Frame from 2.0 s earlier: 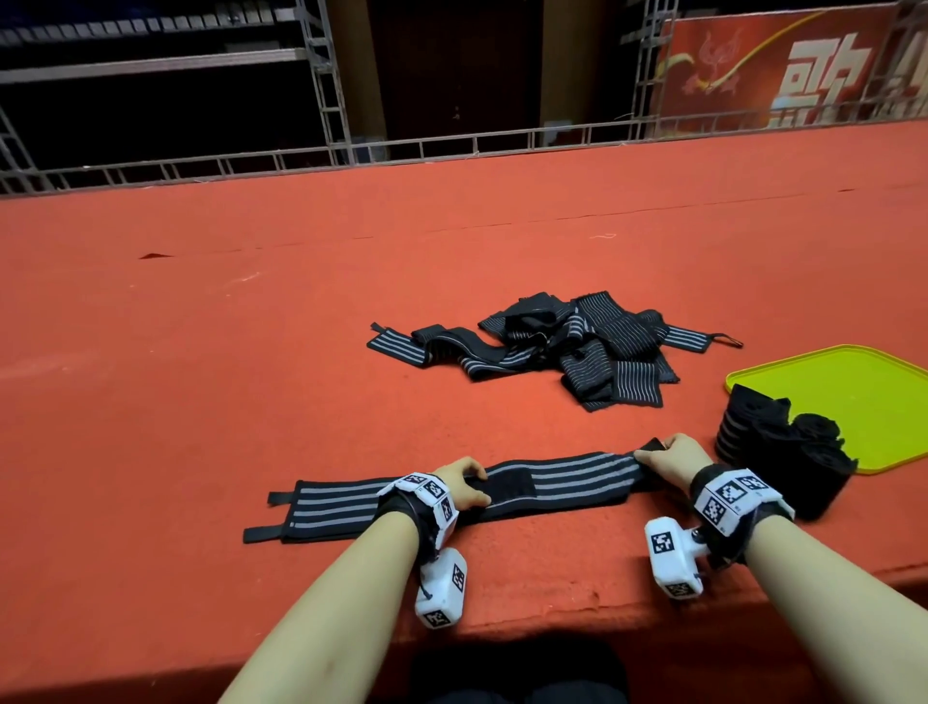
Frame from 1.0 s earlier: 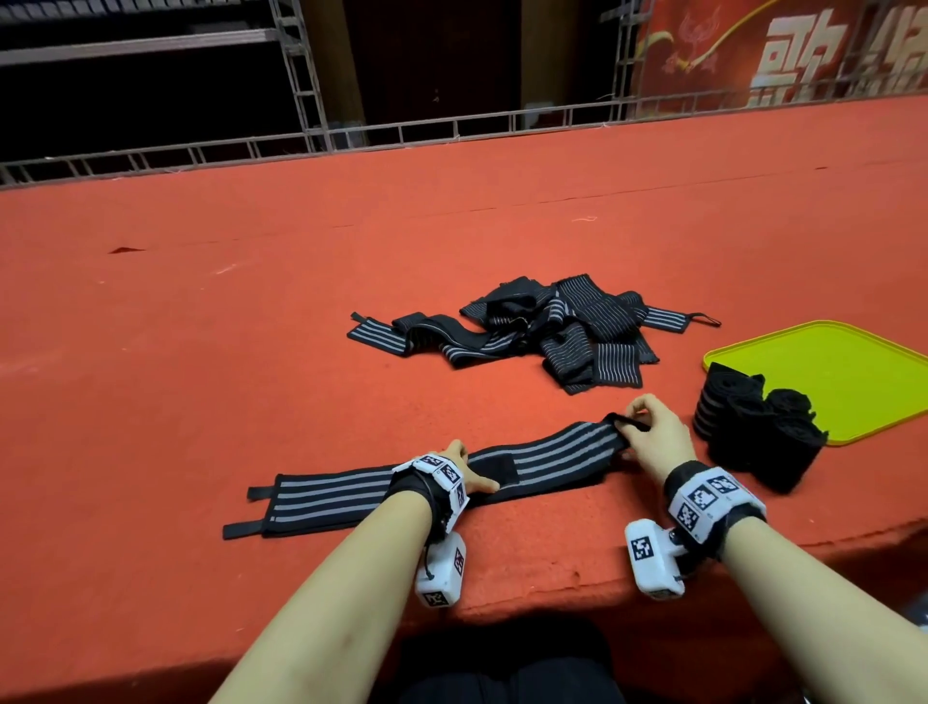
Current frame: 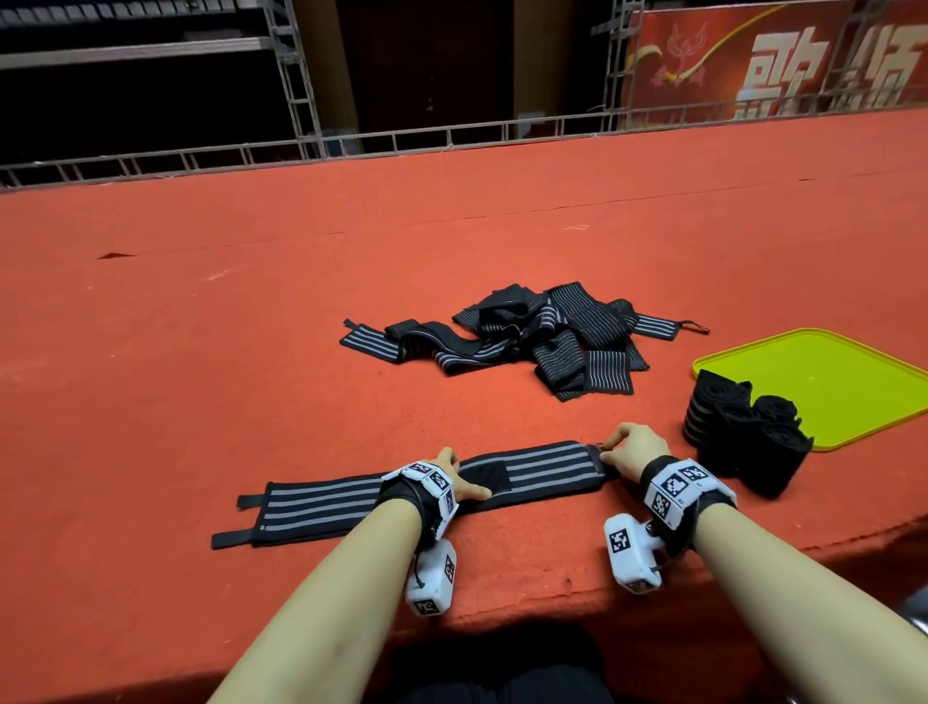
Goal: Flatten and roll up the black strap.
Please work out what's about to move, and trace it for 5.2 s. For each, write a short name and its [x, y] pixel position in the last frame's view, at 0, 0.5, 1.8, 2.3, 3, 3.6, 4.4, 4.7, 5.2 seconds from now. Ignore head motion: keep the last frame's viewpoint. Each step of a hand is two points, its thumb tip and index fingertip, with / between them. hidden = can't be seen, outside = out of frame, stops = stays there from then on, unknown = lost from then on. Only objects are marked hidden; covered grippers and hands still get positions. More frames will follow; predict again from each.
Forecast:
black strap with wide grey stripes: [467, 480] [463, 479] [423, 489] stops
left hand: [488, 491]/[452, 464] [487, 490]/[450, 464] [530, 485]/[564, 469] [539, 486]/[552, 480] [552, 484]/[566, 467] [549, 468]/[543, 471] [551, 456]/[536, 466] [557, 456]/[539, 467] [569, 454]/[547, 465]
right hand: [607, 455]/[610, 450] [598, 455]/[603, 448] [581, 449]/[579, 443] [547, 460]/[559, 458] [549, 460]/[556, 460] [556, 459]/[580, 453] [576, 461]/[577, 448] [577, 460]/[578, 449] [584, 461]/[579, 444]

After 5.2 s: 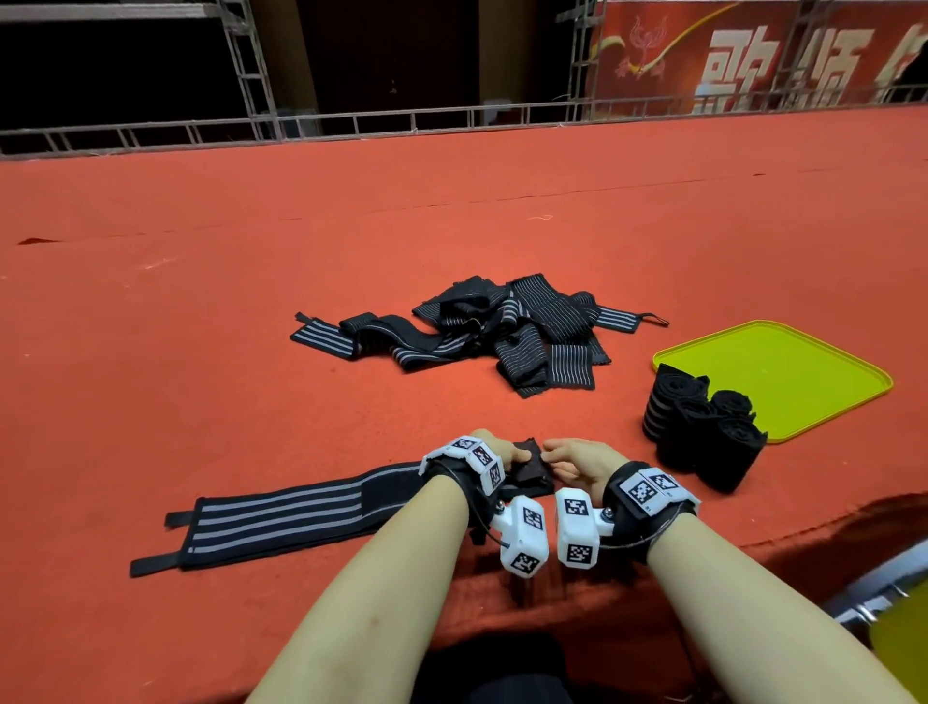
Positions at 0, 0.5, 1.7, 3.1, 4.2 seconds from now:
black strap with wide grey stripes: [373, 498] [372, 498] [298, 516] [418, 474] [400, 480]
left hand: [529, 455]/[507, 467] [512, 455]/[500, 465] [420, 464]/[421, 473] [411, 464]/[398, 480] [387, 460]/[370, 480]
right hand: [545, 460]/[539, 443] [538, 464]/[530, 452] [441, 476]/[470, 445] [399, 471]/[427, 467] [390, 467]/[403, 471]

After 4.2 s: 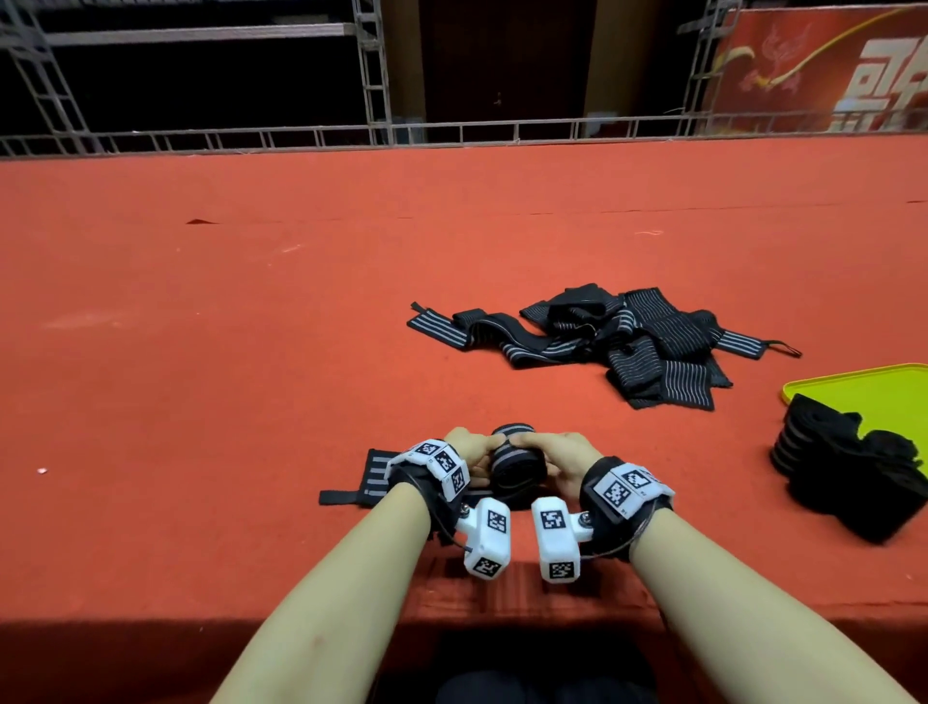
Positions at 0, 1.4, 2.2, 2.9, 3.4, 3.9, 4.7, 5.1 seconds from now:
black strap with wide grey stripes: [516, 464] [478, 477] [415, 474] [442, 460] [617, 430] [705, 439] [734, 418] [758, 427]
left hand: [503, 444]/[489, 459] [465, 457]/[453, 462] [393, 457]/[386, 458] [406, 457]/[435, 441] [605, 461]/[623, 407] [688, 451]/[695, 412] [735, 418]/[719, 387] [774, 437]/[729, 398]
right hand: [509, 450]/[519, 456] [461, 461]/[509, 450] [416, 460]/[429, 466] [428, 465]/[429, 443] [599, 457]/[606, 425] [673, 459]/[691, 434] [712, 470]/[716, 485] [727, 466]/[748, 484]

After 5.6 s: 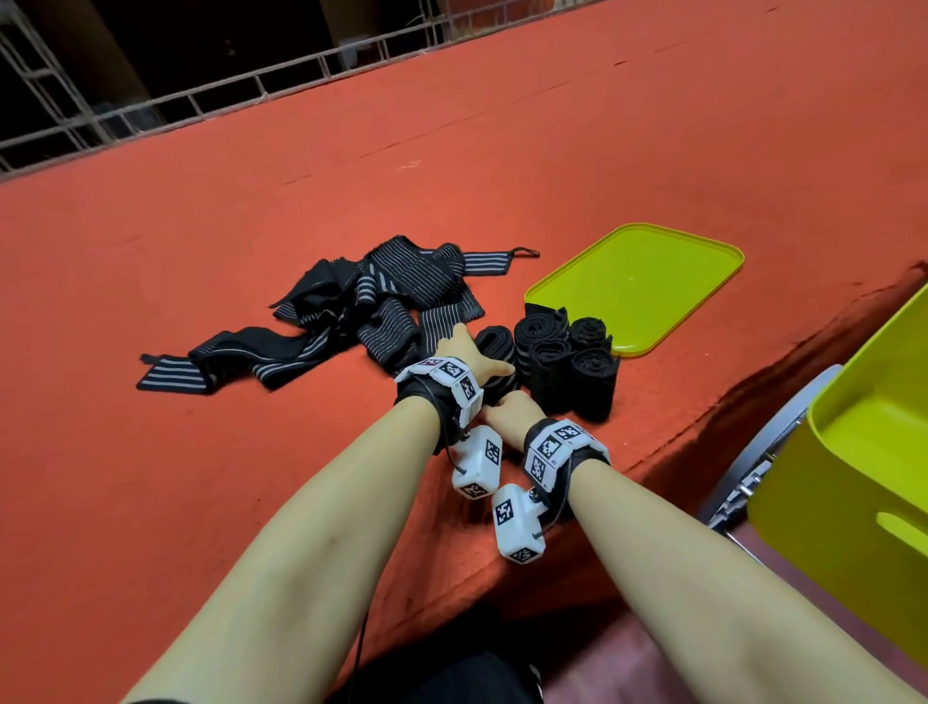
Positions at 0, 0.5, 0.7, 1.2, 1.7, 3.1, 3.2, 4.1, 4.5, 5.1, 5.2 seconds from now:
black strap with thin stripes: [389, 334] [389, 334] [389, 334] [389, 334] [389, 334] [330, 381] [335, 381] [287, 385] [202, 394] [216, 423] [213, 419]
left hand: [511, 366]/[464, 341] [527, 353]/[469, 351] [496, 317]/[474, 353] [397, 344]/[402, 374] [360, 382]/[372, 373] [306, 391]/[306, 386] [310, 389]/[312, 384] [259, 401]/[260, 404] [160, 434]/[163, 411] [122, 479]/[145, 446] [126, 475]/[162, 438]
right hand: [479, 410]/[489, 424] [480, 410]/[487, 425] [485, 412]/[504, 422] [470, 411]/[469, 434] [383, 376]/[384, 378] [381, 356]/[397, 344] [398, 346]/[408, 335] [251, 358]/[264, 358] [204, 368]/[173, 365] [193, 383]/[189, 361] [186, 381]/[186, 362]

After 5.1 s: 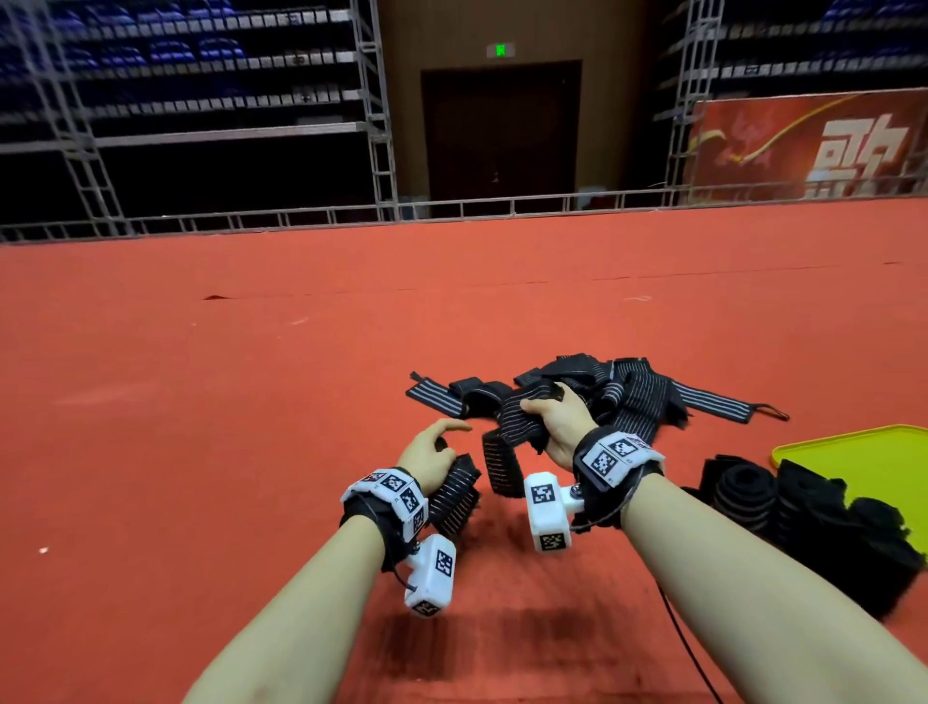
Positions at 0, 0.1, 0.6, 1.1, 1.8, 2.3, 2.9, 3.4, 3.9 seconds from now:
black strap with thin stripes: [503, 443] [503, 440] [496, 452] [487, 537] [479, 568] [516, 528] [506, 525] [509, 507] [524, 509]
left hand: [447, 453]/[472, 437] [453, 451]/[483, 437] [458, 462]/[451, 470] [368, 535]/[365, 531] [377, 459]/[367, 476] [502, 496]/[480, 490] [486, 488]/[488, 483] [488, 455]/[507, 460] [509, 470]/[524, 451]
right hand: [521, 408]/[526, 392] [519, 405]/[523, 392] [529, 428]/[528, 420] [591, 505]/[618, 519] [591, 484]/[595, 488] [521, 494]/[513, 495] [510, 479]/[524, 474] [531, 459]/[538, 471] [538, 445]/[533, 445]

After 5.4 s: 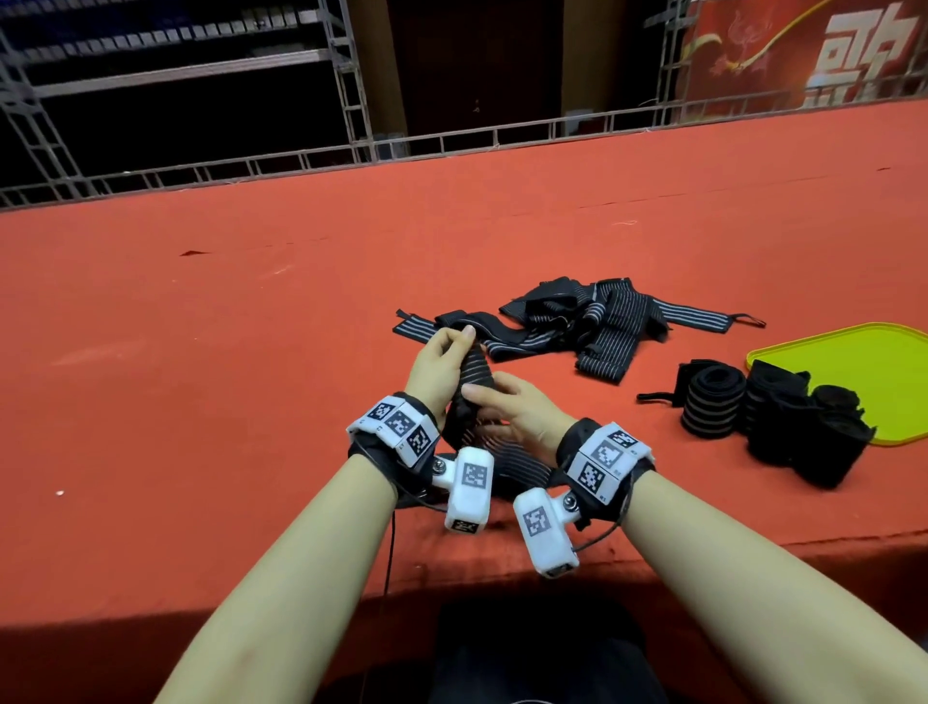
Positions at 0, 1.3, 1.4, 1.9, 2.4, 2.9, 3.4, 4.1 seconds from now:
black strap with thin stripes: [476, 414] [483, 419] [470, 423] [471, 461] [480, 469] stops
left hand: [473, 326]/[471, 350] [367, 365]/[366, 376] [355, 381]/[356, 392] [345, 446]/[336, 446] [346, 471]/[348, 481] [344, 486]/[344, 496] [349, 493]/[344, 493] [355, 491]/[340, 499]
right hand: [461, 389]/[464, 387] [542, 438]/[546, 445] [557, 435]/[569, 444] [594, 434]/[594, 437] [613, 433]/[618, 434] [612, 433]/[615, 435] [614, 433]/[616, 435] [618, 443]/[620, 439]

